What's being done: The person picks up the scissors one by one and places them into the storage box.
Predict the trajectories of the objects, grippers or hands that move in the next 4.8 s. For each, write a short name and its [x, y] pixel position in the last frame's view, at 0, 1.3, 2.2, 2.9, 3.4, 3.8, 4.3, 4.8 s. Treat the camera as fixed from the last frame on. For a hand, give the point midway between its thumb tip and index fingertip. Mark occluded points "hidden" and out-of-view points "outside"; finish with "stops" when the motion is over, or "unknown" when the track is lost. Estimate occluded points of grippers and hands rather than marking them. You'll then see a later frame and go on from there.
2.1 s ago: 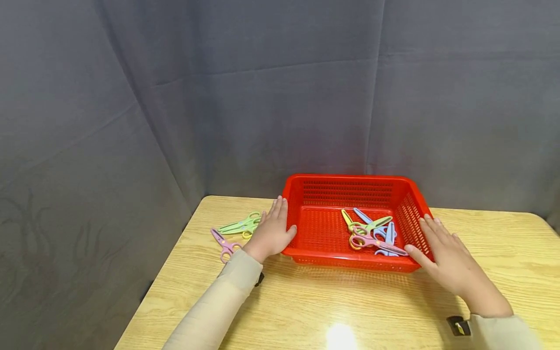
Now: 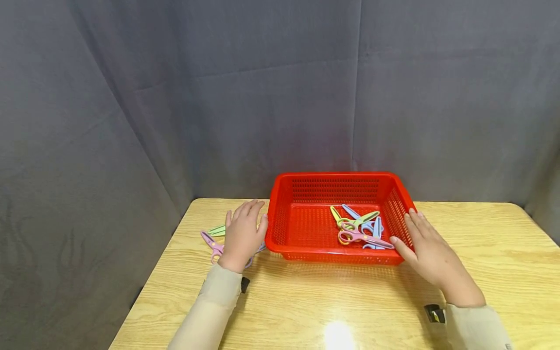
left hand: [267, 207] [252, 238] [256, 252] [256, 252] [256, 257] stops

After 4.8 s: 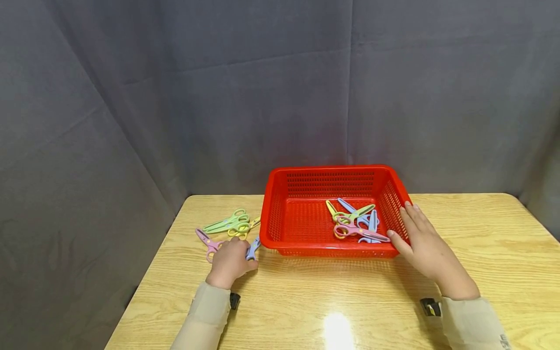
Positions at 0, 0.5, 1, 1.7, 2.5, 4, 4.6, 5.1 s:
light blue scissors: [252, 249] [249, 245] [246, 236] [241, 224] [249, 207] [291, 204] [302, 211] [306, 214]
left hand: [253, 258] [252, 253] [250, 244] [246, 231] [253, 215] [289, 213] [298, 221] [303, 224]

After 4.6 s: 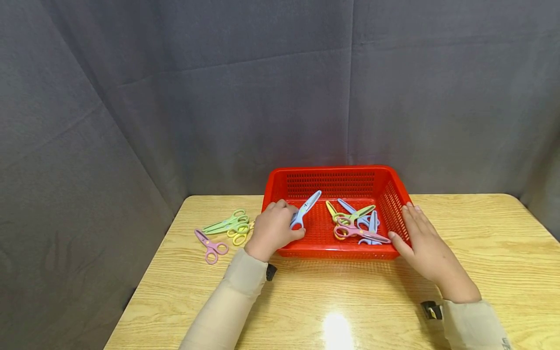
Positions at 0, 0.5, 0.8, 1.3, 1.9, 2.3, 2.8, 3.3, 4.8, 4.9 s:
light blue scissors: [302, 212] [306, 215] [306, 219] [307, 226] [305, 231] stops
left hand: [298, 222] [303, 225] [305, 227] [306, 233] [304, 236] [302, 237] [300, 237] [302, 237] [298, 198] [294, 197]

